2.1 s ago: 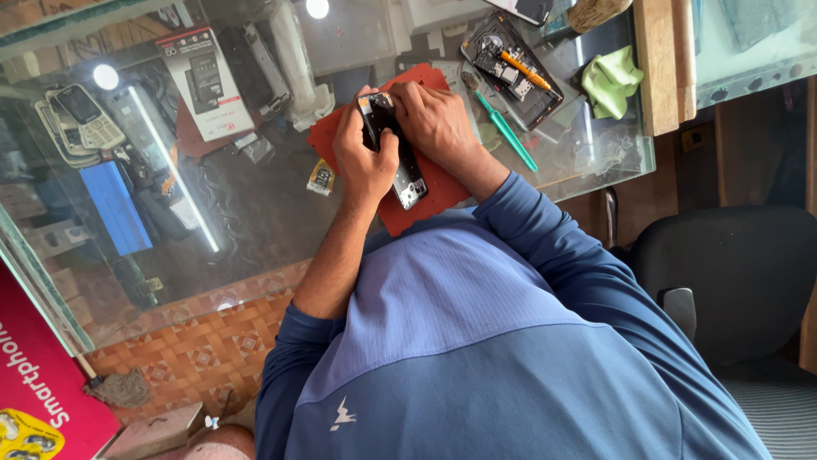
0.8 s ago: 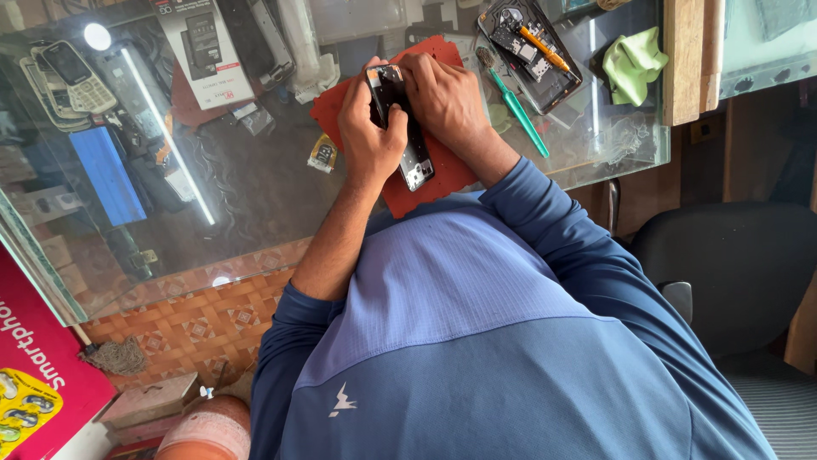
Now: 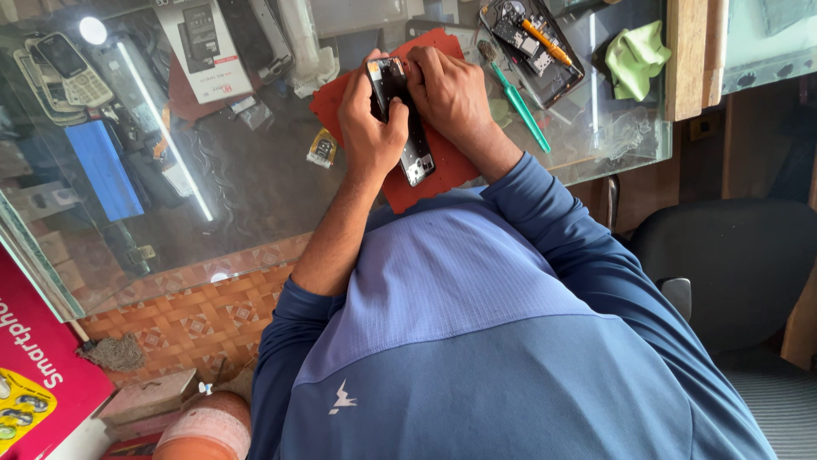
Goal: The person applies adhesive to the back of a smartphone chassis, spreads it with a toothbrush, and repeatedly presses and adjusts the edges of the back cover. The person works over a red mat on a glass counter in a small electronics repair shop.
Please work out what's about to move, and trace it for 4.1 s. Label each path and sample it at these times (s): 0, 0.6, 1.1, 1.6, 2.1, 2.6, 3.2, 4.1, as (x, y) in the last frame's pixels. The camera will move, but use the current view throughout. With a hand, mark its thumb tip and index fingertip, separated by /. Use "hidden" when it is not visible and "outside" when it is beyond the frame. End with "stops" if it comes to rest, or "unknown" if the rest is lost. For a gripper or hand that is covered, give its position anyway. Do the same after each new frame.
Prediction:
right hand: (411, 65)/(417, 62) (405, 73)/(408, 62) (406, 69)/(412, 64) (415, 93)/(420, 84) (446, 174)/(448, 170) (436, 100)/(441, 96) (414, 74)/(420, 69) (414, 73)/(423, 71)

